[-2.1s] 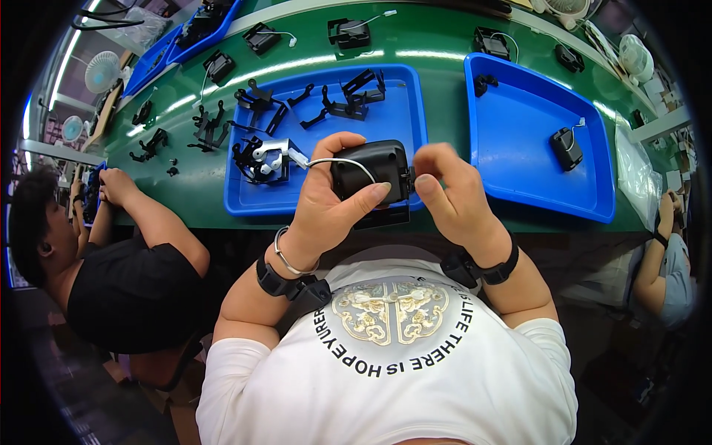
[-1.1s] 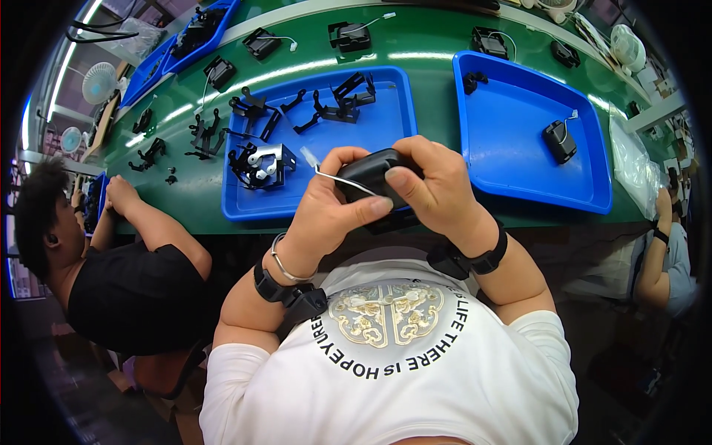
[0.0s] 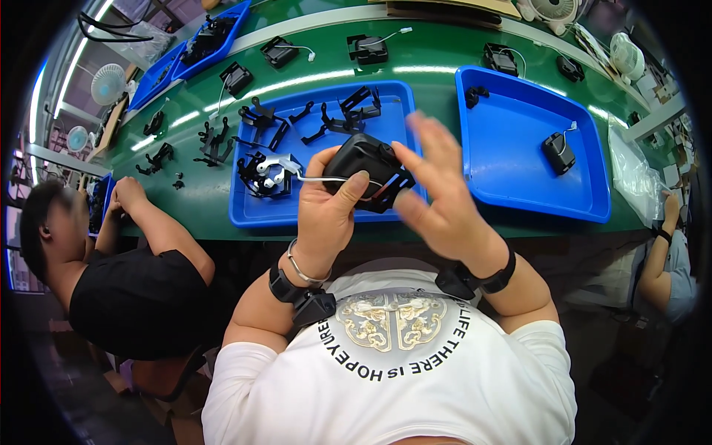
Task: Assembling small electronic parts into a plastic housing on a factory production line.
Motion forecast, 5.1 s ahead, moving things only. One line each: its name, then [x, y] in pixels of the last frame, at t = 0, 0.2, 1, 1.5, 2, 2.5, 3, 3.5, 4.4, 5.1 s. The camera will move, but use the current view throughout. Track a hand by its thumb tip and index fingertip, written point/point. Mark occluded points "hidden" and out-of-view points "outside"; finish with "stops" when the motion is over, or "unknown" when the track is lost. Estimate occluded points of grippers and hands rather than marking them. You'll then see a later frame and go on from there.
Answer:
black housing with bracket and white cable: [363, 168] [362, 168] [363, 157] [378, 153] [432, 174] [426, 197] [411, 186] [382, 188] [403, 220] [376, 221]
black thumb screw: [385, 150] [384, 151] [387, 145] [417, 150] [452, 157] hidden hidden hidden hidden hidden
left hand: [358, 177]/[345, 149] [359, 178]/[347, 150] [362, 167]/[350, 141] [379, 160]/[363, 133] [441, 175]/[415, 140] [440, 211]/[409, 170] [429, 206]/[404, 162] [395, 204]/[371, 163] [411, 230]/[409, 154] [356, 212]/[383, 186]
right hand: [395, 201]/[395, 145] [403, 231]/[391, 165] [399, 219]/[387, 155] [415, 182]/[414, 131] [489, 179]/[479, 130] [462, 201]/[446, 169] [452, 188]/[440, 159] [416, 187]/[406, 161] [427, 192]/[408, 174] [471, 108]/[467, 99]

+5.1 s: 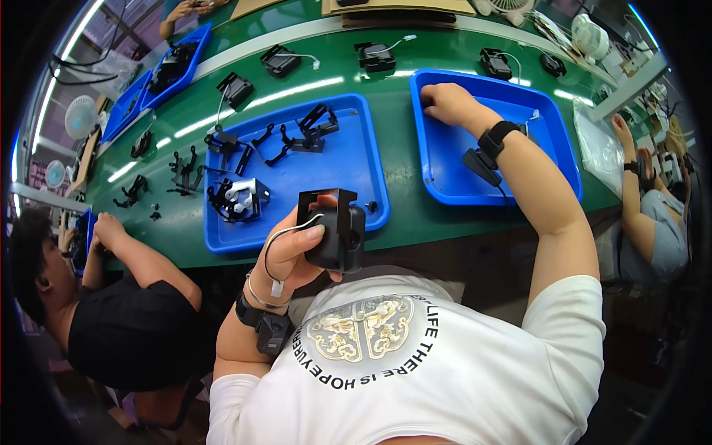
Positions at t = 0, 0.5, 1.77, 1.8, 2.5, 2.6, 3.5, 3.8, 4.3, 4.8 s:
black housing with bracket and white cable: [334, 231] [322, 217] [336, 214] [336, 213] [330, 212] [332, 213] [334, 210] [332, 212] [333, 212] [298, 194]
black thumb screw: hidden [441, 130] [375, 207] [374, 207] [366, 208] [366, 206] [372, 208] [371, 207] [350, 193] [328, 178]
left hand: [313, 226]/[339, 198] [309, 218]/[319, 188] [343, 223]/[326, 183] [345, 227]/[325, 183] [331, 216]/[322, 182] [332, 214]/[324, 183] [340, 218]/[324, 184] [341, 223]/[322, 186] [350, 228]/[326, 184] [319, 209]/[292, 186]
right hand: [428, 108]/[424, 100] [438, 137]/[433, 124] [369, 208]/[375, 205] [368, 207]/[376, 207] [368, 213]/[370, 199] [370, 213]/[367, 197] [370, 207]/[379, 203] [365, 212]/[378, 214] [367, 188]/[371, 208] [360, 248]/[338, 188]

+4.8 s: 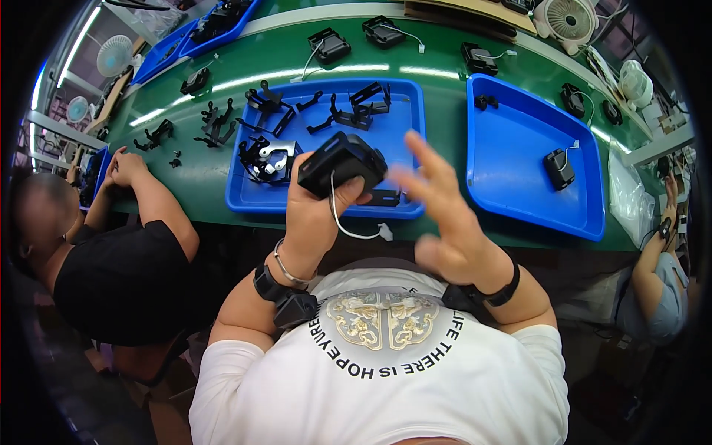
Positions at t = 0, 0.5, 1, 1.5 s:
right hand: [401, 234]/[389, 167] [403, 258]/[376, 192] [412, 214]/[398, 148] [395, 216]/[378, 158]

